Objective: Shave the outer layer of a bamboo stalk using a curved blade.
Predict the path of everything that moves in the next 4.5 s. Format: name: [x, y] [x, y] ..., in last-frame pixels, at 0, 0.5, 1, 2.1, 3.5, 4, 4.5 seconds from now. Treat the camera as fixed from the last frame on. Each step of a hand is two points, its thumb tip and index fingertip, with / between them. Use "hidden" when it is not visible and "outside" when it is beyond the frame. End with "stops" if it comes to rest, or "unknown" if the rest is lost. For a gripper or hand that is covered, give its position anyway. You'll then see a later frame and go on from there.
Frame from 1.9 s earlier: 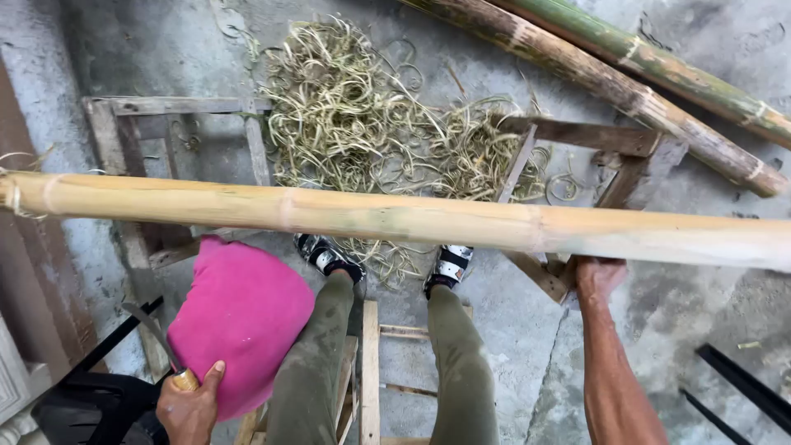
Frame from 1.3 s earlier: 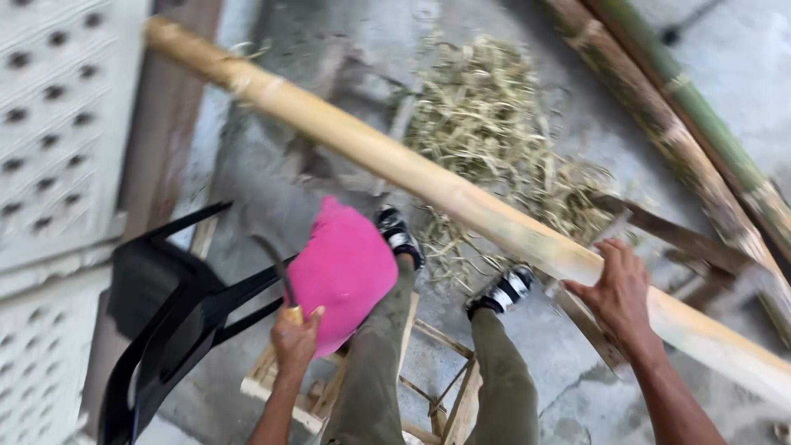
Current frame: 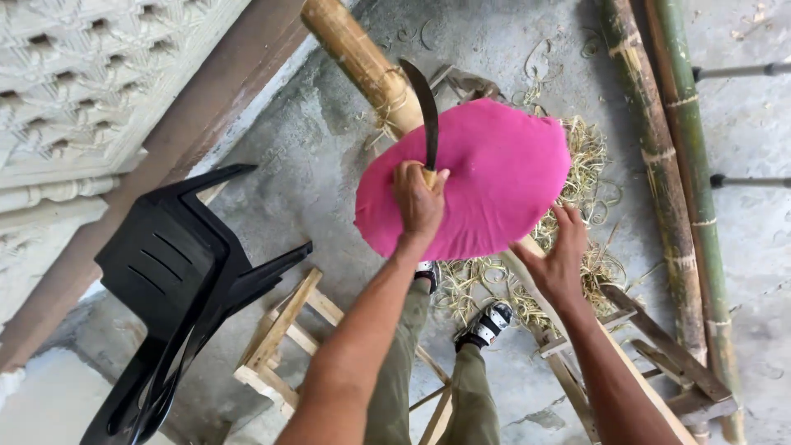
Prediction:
pink cushion: [470, 179] [451, 174] [443, 173] [459, 199] [449, 184] stops
curved blade with wooden handle: [430, 130] [350, 142] [356, 127] [375, 154] [309, 140] [362, 122] [398, 125]
left hand: [449, 172]/[431, 173] [377, 158]/[361, 162] [379, 151]/[359, 155] [402, 169]/[390, 186] [341, 167]/[331, 165] [365, 160]/[357, 167] [378, 136]/[370, 134]
right hand: [510, 250]/[557, 202] [455, 194]/[494, 115] [444, 186]/[486, 106] [472, 184]/[455, 134] [428, 151]/[439, 104] [425, 145]/[429, 102] [424, 62]/[435, 80]

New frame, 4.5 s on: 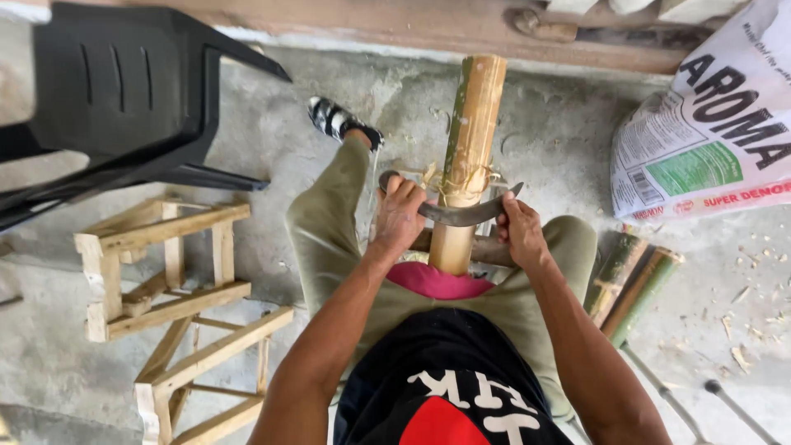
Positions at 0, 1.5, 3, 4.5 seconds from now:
curved blade with wooden handle: [447, 215] [451, 215] [444, 200] [447, 165]
left hand: [427, 210]/[424, 205] [432, 187]/[420, 194] [423, 171]/[412, 184] [419, 140]/[411, 153]
right hand: [509, 194]/[502, 212] [509, 188]/[496, 205] [509, 171]/[497, 192] [509, 128]/[496, 152]

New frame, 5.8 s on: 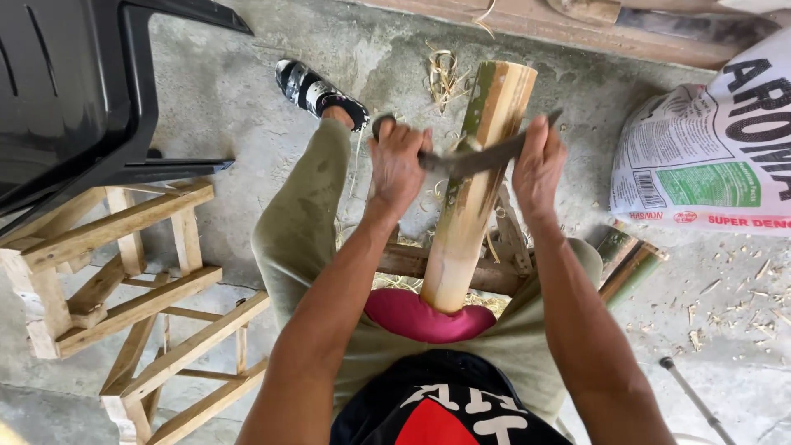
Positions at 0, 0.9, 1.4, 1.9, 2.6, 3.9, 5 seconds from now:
curved blade with wooden handle: [462, 163] [448, 230] [471, 106] [457, 226] [474, 101] [492, 59] [481, 94]
left hand: [431, 135]/[421, 151] [420, 201]/[410, 214] [438, 83]/[429, 97] [428, 204]/[421, 212] [446, 71]/[439, 82] [458, 54]/[465, 52] [455, 58]/[453, 71]
right hand: [547, 118]/[527, 143] [515, 192]/[503, 211] [560, 47]/[542, 72] [536, 196]/[516, 218] [577, 55]/[551, 77] [583, 43]/[560, 52] [572, 71]/[544, 86]

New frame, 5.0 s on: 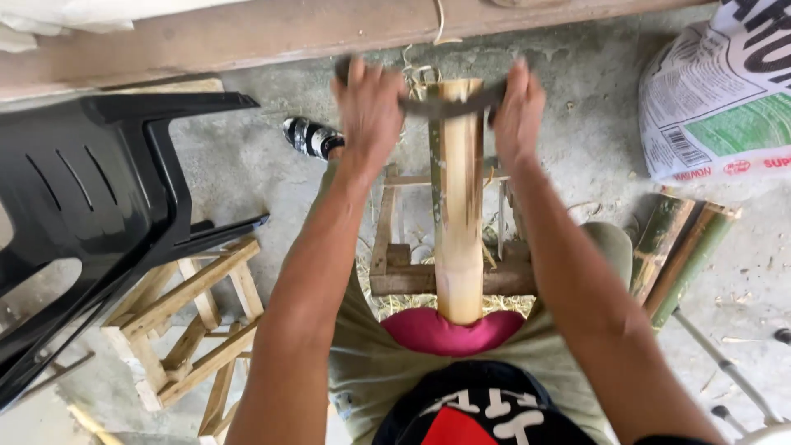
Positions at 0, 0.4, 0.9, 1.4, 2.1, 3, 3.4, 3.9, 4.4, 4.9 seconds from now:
curved blade with wooden handle: [439, 108] [448, 227] [444, 189] [444, 174] [444, 165] [442, 257] [433, 123] [397, 163] [413, 196] [431, 252]
left hand: [399, 84]/[400, 96] [414, 203]/[416, 208] [410, 165]/[412, 170] [409, 158]/[413, 159] [418, 138]/[412, 144] [414, 227]/[404, 242] [401, 100]/[398, 108] [427, 188]/[432, 201] [424, 210]/[431, 226] [399, 243]/[388, 261]
right hand: [524, 61]/[504, 82] [525, 191]/[506, 211] [526, 157]/[505, 173] [525, 133]/[508, 154] [524, 140]/[505, 157] [514, 219]/[498, 238] [520, 73]/[501, 92] [430, 228]/[481, 191] [445, 242]/[451, 206] [541, 219]/[520, 228]

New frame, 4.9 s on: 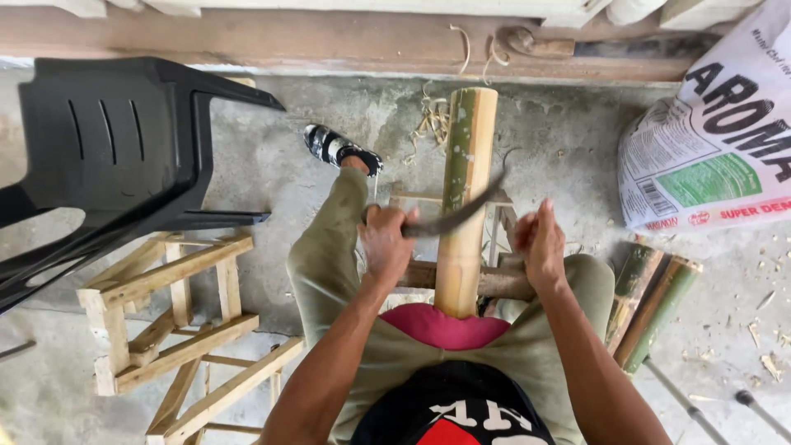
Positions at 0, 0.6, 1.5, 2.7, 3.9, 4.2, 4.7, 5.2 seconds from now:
curved blade with wooden handle: [442, 224] [448, 225] [449, 250] [448, 234] [450, 168] [452, 96] [448, 222] [451, 96]
left hand: [415, 212]/[402, 228] [423, 191]/[416, 205] [420, 218]/[415, 230] [422, 213]/[418, 221] [418, 142]/[413, 156] [425, 94]/[424, 99] [420, 192]/[413, 205] [417, 83]/[420, 88]
right hand: [543, 204]/[522, 218] [521, 193]/[505, 215] [514, 217]/[499, 238] [512, 204]/[498, 225] [517, 130]/[505, 154] [519, 53]/[511, 79] [509, 194]/[495, 219] [518, 56]/[508, 81]

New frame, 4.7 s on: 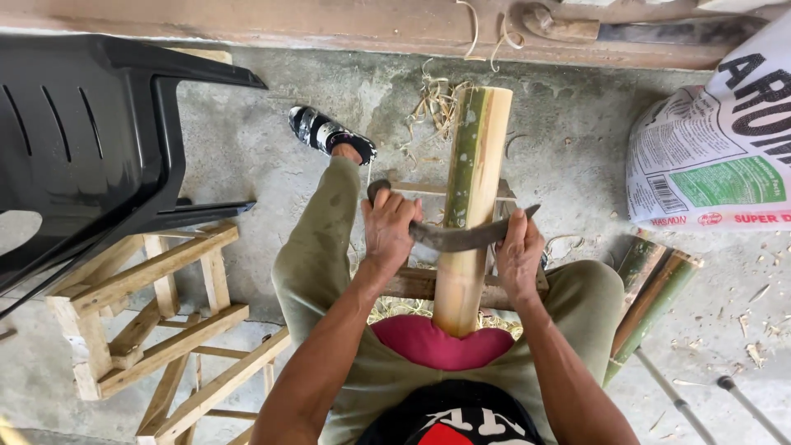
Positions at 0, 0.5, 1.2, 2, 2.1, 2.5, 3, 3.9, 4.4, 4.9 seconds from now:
curved blade with wooden handle: [452, 240] [461, 94] [457, 194] [452, 236] [449, 249] [457, 171] [453, 196] [454, 134] [453, 209] [460, 138]
left hand: [422, 206]/[414, 221] [421, 77]/[425, 84] [422, 161]/[418, 172] [422, 202]/[415, 214] [421, 216]/[415, 229] [423, 135]/[420, 146] [424, 169]/[419, 178] [426, 116]/[422, 119] [426, 177]/[419, 188] [437, 128]/[426, 127]
right hand: [522, 212]/[503, 237] [542, 49]/[527, 77] [533, 162]/[507, 185] [522, 209]/[505, 229] [520, 224]/[502, 247] [539, 139]/[520, 159] [529, 166]/[510, 187] [542, 88]/[523, 113] [529, 184]/[508, 203] [540, 84]/[525, 104]

